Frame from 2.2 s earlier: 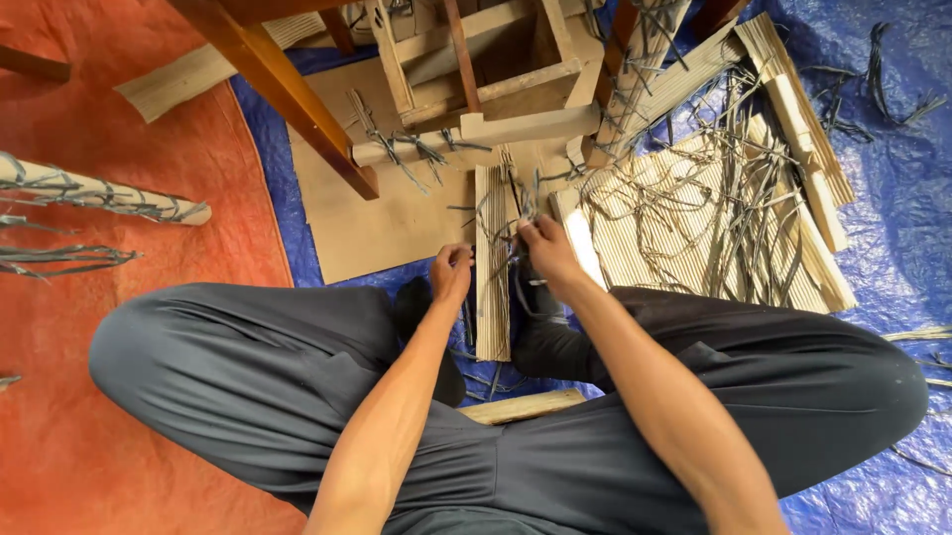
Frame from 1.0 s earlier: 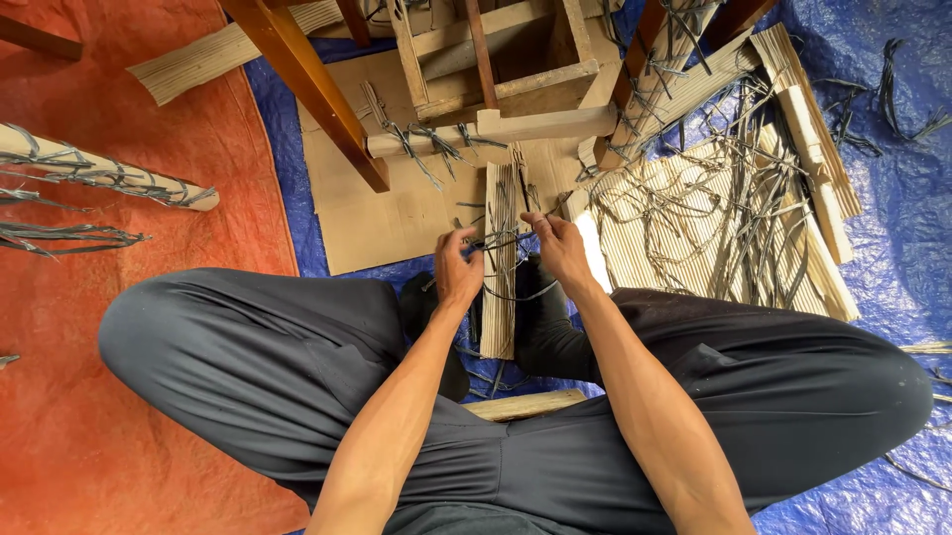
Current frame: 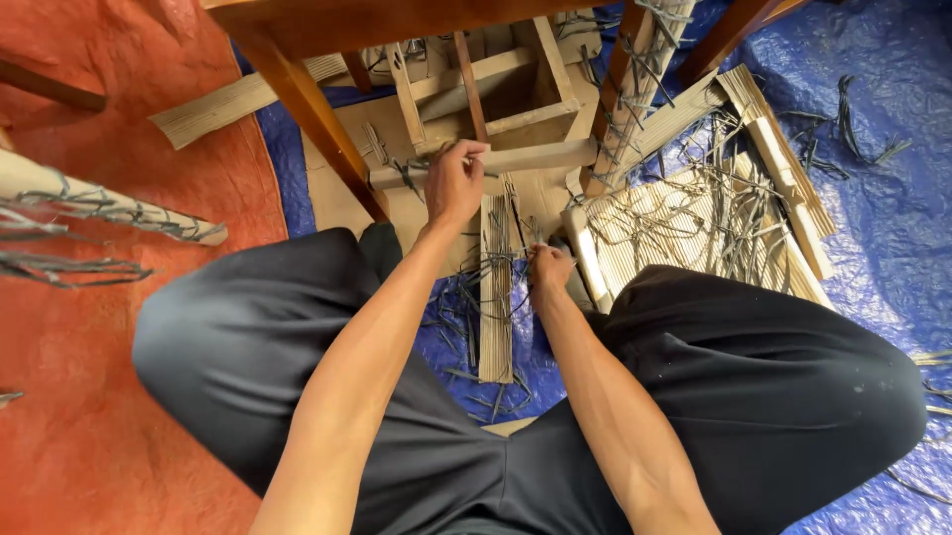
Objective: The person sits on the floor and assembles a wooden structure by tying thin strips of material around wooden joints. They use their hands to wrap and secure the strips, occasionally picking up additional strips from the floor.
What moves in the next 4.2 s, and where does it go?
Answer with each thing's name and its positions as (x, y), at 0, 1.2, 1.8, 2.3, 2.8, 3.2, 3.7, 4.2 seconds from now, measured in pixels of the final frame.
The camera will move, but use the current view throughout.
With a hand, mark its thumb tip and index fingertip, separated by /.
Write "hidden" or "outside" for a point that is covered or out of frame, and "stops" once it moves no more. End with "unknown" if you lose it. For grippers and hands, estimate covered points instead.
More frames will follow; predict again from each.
short grey tying strip: (534, 242) (499, 156) (501, 154) (496, 143) (495, 151) (498, 155) (491, 171) (498, 162)
left hand: (481, 157)/(481, 147) (506, 157)/(493, 140) (495, 156)/(498, 151) (498, 163)/(497, 155) (498, 157)/(491, 155) (498, 156)/(492, 158) (494, 164)/(489, 159) (494, 167)/(500, 163)
right hand: (540, 243)/(531, 246) (501, 192)/(497, 192) (517, 140)/(508, 154) (518, 94)/(505, 105) (495, 189)/(506, 160) (493, 185)/(481, 191) (494, 179)/(489, 195) (531, 131)/(521, 145)

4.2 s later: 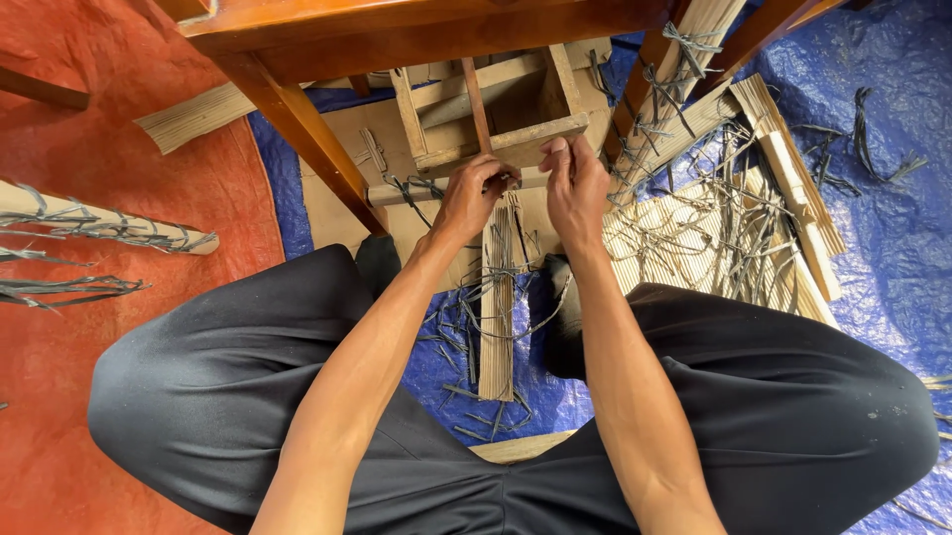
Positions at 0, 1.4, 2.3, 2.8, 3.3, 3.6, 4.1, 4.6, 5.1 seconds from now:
left hand: (511, 181)/(518, 175) (505, 153)/(503, 149) (509, 187)/(513, 172) (511, 189)/(504, 186) (498, 208)/(496, 203) (500, 207)/(497, 203) (493, 209)/(499, 196) (509, 172)/(502, 175) (501, 176)/(498, 174)
right hand: (552, 144)/(541, 158) (503, 182)/(508, 181) (521, 190)/(525, 181) (529, 173)/(532, 170) (538, 158)/(562, 150) (516, 174)/(524, 170) (523, 169)/(524, 166) (522, 175)/(518, 163) (517, 174)/(518, 175)

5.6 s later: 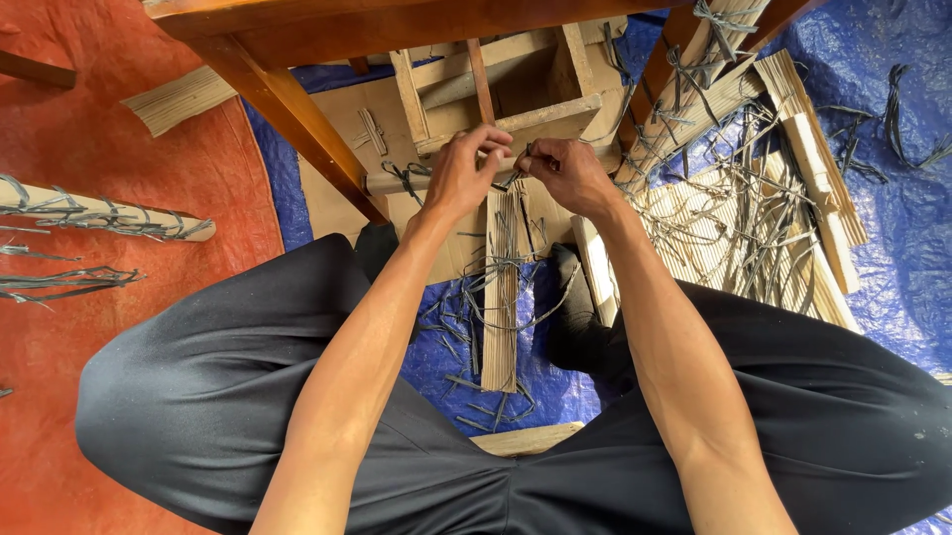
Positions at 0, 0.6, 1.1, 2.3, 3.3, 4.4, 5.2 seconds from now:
short grey tying strip: hidden hidden hidden hidden hidden (508, 251) (527, 220)
left hand: (500, 152)/(507, 140) (517, 170)/(512, 144) (519, 161)/(520, 141) (523, 162)/(517, 158) (511, 147)/(513, 128) (483, 280)/(483, 272) (497, 224)/(493, 227)
right hand: (522, 165)/(528, 167) (526, 169)/(527, 160) (533, 167)/(537, 157) (532, 177)/(536, 171) (552, 214)/(560, 201) (528, 243)/(527, 235) (536, 203)/(549, 195)

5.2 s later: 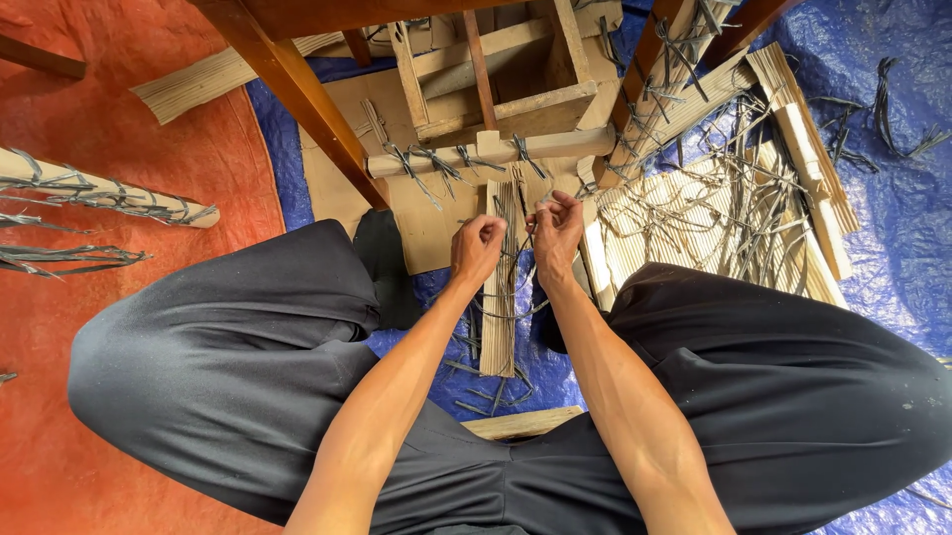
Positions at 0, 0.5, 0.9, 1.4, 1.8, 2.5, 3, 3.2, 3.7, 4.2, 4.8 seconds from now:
short grey tying strip: (531, 220) (507, 213) (538, 176) (553, 147) (549, 125) (547, 140) (549, 124) (545, 141) (545, 149) (544, 146) (557, 141)
left hand: (502, 223)/(498, 227) (506, 194)/(503, 198) (517, 155)/(507, 173) (560, 138)/(541, 152) (561, 134)/(549, 139) (535, 152)/(541, 137) (538, 140)/(547, 120) (550, 118)/(539, 125) (548, 116)/(540, 121) (552, 120)/(539, 122) (554, 143)/(552, 132)
right hand: (541, 202)/(553, 195) (515, 221)/(509, 225) (552, 192)/(545, 193) (553, 169)/(551, 167) (551, 170)/(543, 174) (562, 116)/(557, 126) (596, 102)/(576, 115) (566, 167)/(549, 173) (543, 164)/(538, 156) (550, 167)/(550, 175) (582, 142)/(570, 145)

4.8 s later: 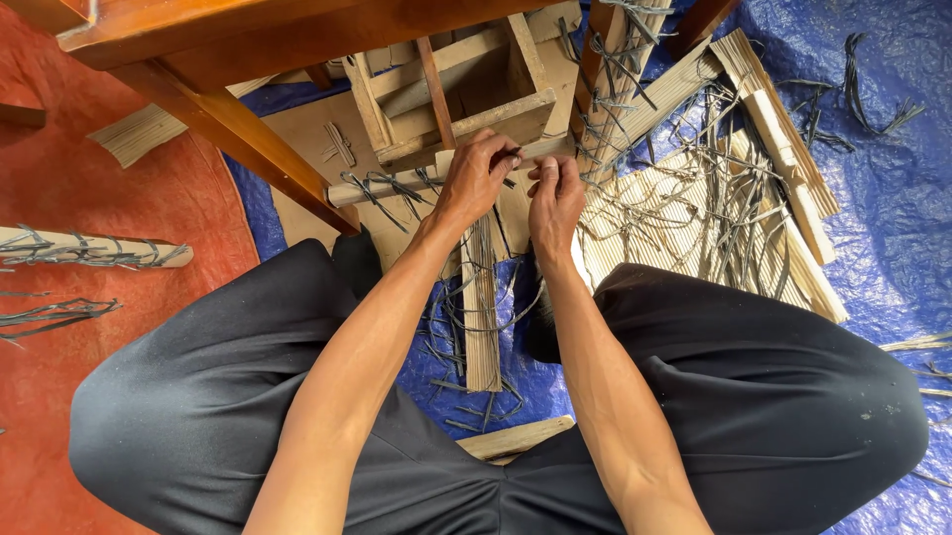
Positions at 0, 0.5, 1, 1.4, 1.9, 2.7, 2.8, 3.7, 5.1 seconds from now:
left hand: (520, 163)/(516, 152) (520, 156)/(517, 149) (514, 187)/(511, 178) (526, 168)/(524, 161) (499, 161)/(514, 152) (531, 151)/(513, 160) (530, 152)/(515, 160) (506, 148)/(499, 156) (519, 173)/(512, 186)
right hand: (549, 159)/(537, 163) (521, 162)/(526, 165) (521, 160)/(525, 161) (514, 168)/(516, 157) (516, 161)/(511, 159) (523, 163)/(530, 163) (526, 164)/(531, 164) (543, 167)/(545, 165) (519, 174)/(521, 167)

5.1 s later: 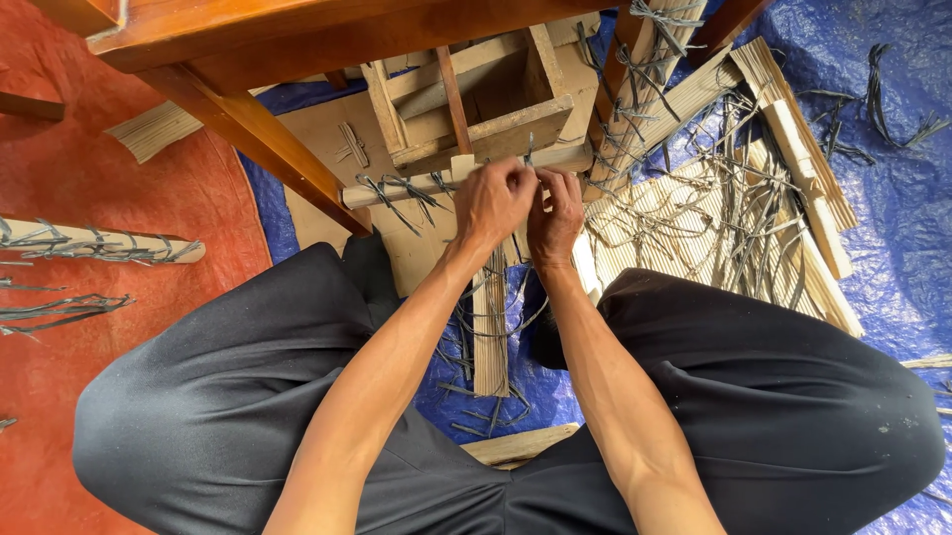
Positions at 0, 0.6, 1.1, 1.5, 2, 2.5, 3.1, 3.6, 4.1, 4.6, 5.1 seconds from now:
left hand: (532, 178)/(524, 192) (532, 153)/(525, 154) (526, 158)/(534, 141) (530, 163)/(530, 143) (524, 160)/(533, 142) (526, 160)/(531, 155) (532, 164)/(529, 157) (529, 163)/(531, 153) (538, 168)/(532, 157) (528, 148)/(520, 145) (541, 163)/(536, 144)
right hand: (532, 179)/(533, 173) (530, 177)/(533, 175) (539, 172)/(542, 166) (540, 168)/(542, 161) (542, 160)/(544, 162) (541, 163)/(543, 166) (550, 161)/(549, 163) (553, 174)/(553, 176) (545, 190)/(540, 192) (535, 198)/(531, 204) (527, 216)/(526, 223)

